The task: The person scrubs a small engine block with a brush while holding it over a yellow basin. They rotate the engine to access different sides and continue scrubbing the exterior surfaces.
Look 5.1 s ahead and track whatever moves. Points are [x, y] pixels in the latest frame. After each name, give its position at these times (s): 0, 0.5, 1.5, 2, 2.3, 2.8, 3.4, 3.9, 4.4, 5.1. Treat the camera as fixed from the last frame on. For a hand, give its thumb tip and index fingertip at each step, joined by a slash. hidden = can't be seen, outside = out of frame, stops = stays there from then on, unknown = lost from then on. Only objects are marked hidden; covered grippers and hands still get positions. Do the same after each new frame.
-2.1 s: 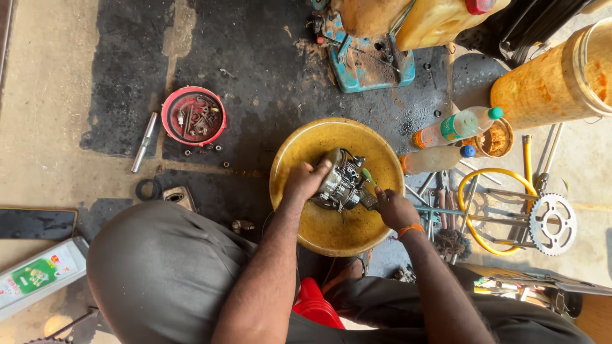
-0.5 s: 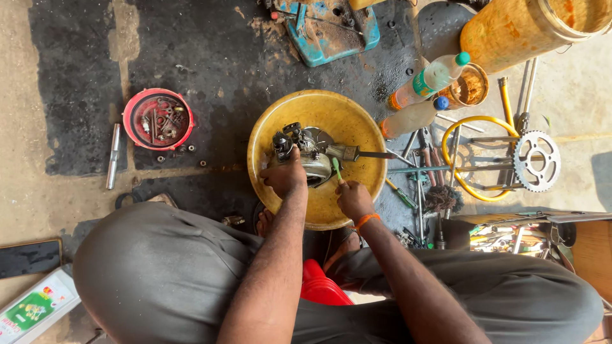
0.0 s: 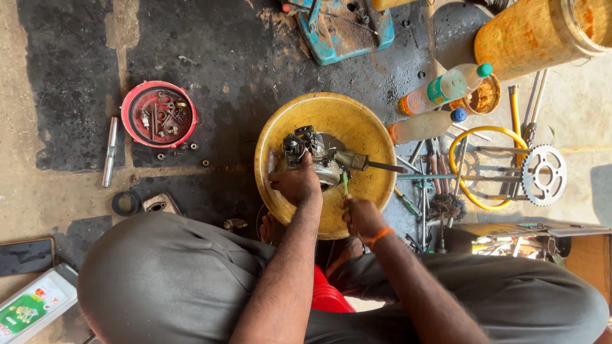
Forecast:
small metal engine block: [314, 160] [310, 163] [310, 165] [309, 169] [322, 180] [329, 185] [331, 176] [331, 180] [330, 174] [330, 174]
left hand: [310, 153]/[271, 175] [307, 157]/[267, 180] [303, 157]/[263, 170] [309, 165]/[264, 169] [324, 173]/[278, 171] [330, 178]/[287, 171] [330, 173]/[288, 173] [337, 180]/[309, 176] [323, 162]/[295, 167] [328, 164]/[301, 174]
right hand: [349, 190]/[343, 204] [338, 201]/[345, 206] [354, 219]/[353, 215] [338, 175]/[344, 176] [361, 202]/[357, 210] [353, 214]/[353, 213] [350, 197]/[349, 198] [355, 191]/[355, 192] [350, 189]/[350, 189] [352, 193]/[351, 197]

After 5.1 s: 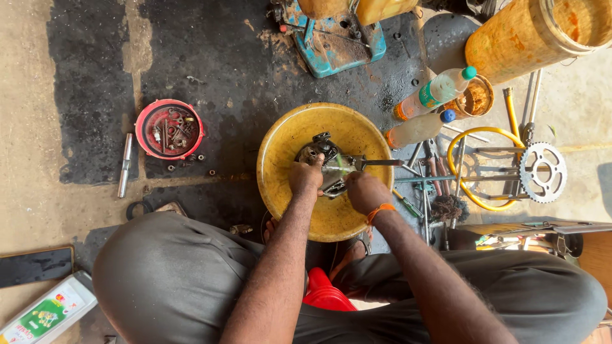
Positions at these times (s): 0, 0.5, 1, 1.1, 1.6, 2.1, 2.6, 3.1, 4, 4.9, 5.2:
green toothbrush: [339, 170] [356, 168] [354, 170] [351, 165] [358, 170] [349, 170] [357, 176] [357, 180] [357, 196] [348, 170] [344, 189]
left hand: [323, 155]/[298, 167] [323, 152]/[300, 166] [330, 148]/[277, 166] [333, 152]/[284, 164] [333, 152]/[296, 161] [329, 151]/[295, 155] [327, 153]/[296, 156] [331, 155]/[299, 156] [330, 156]/[297, 155] [312, 155]/[290, 176] [313, 152]/[289, 173]
right hand: [345, 181]/[346, 186] [354, 177]/[360, 180] [362, 184]/[364, 186] [363, 183]/[365, 187] [366, 185]/[368, 184] [355, 185]/[361, 191] [359, 191]/[362, 192] [364, 192]/[366, 194] [364, 205]/[368, 210] [348, 171]/[353, 169] [346, 199]/[346, 195]

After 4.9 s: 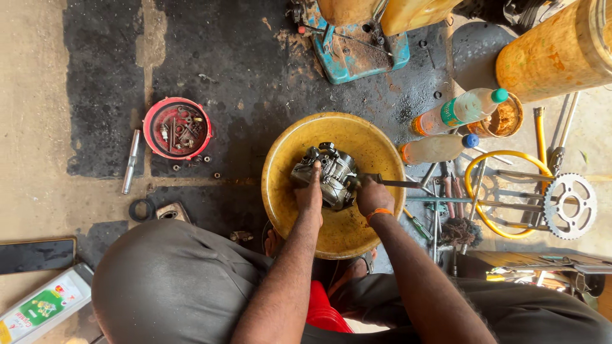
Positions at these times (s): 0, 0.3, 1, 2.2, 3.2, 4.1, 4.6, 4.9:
small metal engine block: [331, 176] [331, 177] [351, 191] [345, 183] [344, 183] [348, 197] stops
green toothbrush: [357, 182] [350, 201] [369, 232] [347, 235] [349, 225] [360, 237] [359, 224] [359, 228]
left hand: [320, 164]/[296, 182] [320, 161]/[295, 179] [318, 182]/[336, 169] [322, 177]/[326, 169] [326, 174]/[316, 184] [337, 180]/[305, 194] [333, 179]/[305, 193] [336, 180]/[309, 184]
right hand: [356, 183]/[362, 180] [352, 212]/[353, 207] [380, 259]/[375, 264] [352, 257]/[361, 250] [350, 244]/[358, 241] [365, 251]/[376, 246] [370, 241]/[382, 241] [373, 243]/[382, 239]

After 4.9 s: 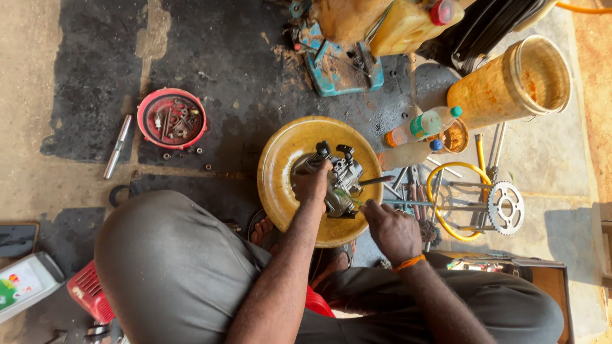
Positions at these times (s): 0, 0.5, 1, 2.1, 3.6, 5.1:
small metal engine block: [338, 182] [319, 167] [324, 178] [326, 177] [327, 174] [329, 172]
green toothbrush: [353, 201] [344, 191] [332, 204] [323, 186] [329, 185] [331, 188]
left hand: [329, 164]/[301, 173] [311, 157]/[298, 148] [324, 160]/[316, 161] [321, 185]/[307, 162] [327, 188]/[308, 156] [331, 190]/[305, 158]
right hand: [365, 211]/[372, 210] [345, 205]/[347, 205] [335, 214]/[335, 216] [325, 193]/[322, 199] [330, 195]/[332, 198] [338, 190]/[336, 197]

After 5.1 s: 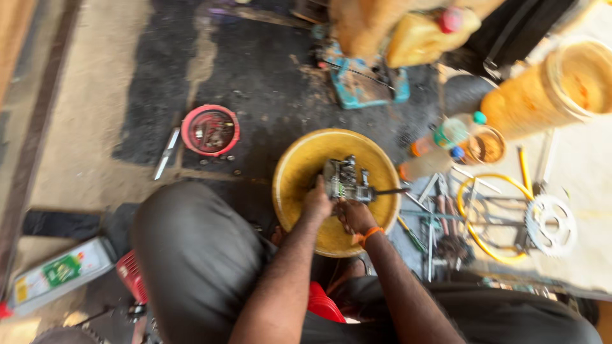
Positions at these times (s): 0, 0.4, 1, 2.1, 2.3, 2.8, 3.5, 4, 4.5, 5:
green toothbrush: [340, 195] [344, 199] [347, 194] [364, 199] [366, 198] [377, 194] [374, 201] [373, 205] [358, 204] [360, 196]
left hand: [343, 198]/[319, 167] [337, 202]/[319, 174] [338, 200]/[319, 171] [343, 204]/[329, 173] [343, 202]/[329, 172] [346, 199]/[328, 170] [327, 180]/[322, 157] [334, 181]/[321, 161] stops
right hand: [347, 198]/[345, 204] [347, 204]/[346, 209] [356, 199]/[355, 204] [368, 209]/[372, 214] [367, 208]/[371, 213] [383, 199]/[386, 198] [357, 213]/[360, 215] [375, 217]/[372, 228] [356, 211]/[361, 221] [356, 204]/[362, 214]

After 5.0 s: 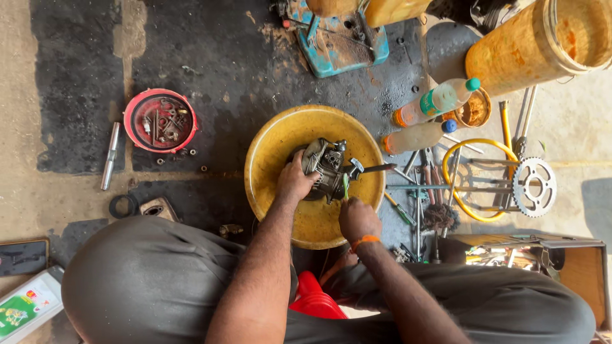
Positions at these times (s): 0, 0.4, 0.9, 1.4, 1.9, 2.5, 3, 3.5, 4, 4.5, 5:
small metal engine block: [326, 170] [327, 168] [326, 170] [324, 169] [317, 169] [313, 166] [316, 166] [324, 169] [321, 173] [322, 170] [324, 168]
green toothbrush: [346, 187] [346, 183] [346, 188] [344, 189] [362, 196] [342, 206] [337, 198] [347, 197] [341, 187] [331, 179] [335, 177]
left hand: [319, 175]/[301, 148] [321, 175]/[301, 148] [321, 176]/[301, 148] [320, 175]/[299, 146] [311, 170]/[300, 146] [303, 162]/[301, 149] [306, 163]/[300, 149] [316, 170]/[306, 144] [318, 178]/[313, 143] stops
right hand: [343, 198]/[350, 205] [342, 201]/[347, 207] [342, 203]/[347, 208] [342, 203]/[345, 206] [363, 207]/[371, 208] [352, 216]/[356, 213] [347, 207]/[352, 204] [358, 208]/[360, 211] [350, 194]/[355, 197] [333, 191]/[341, 194] [343, 187]/[346, 187]

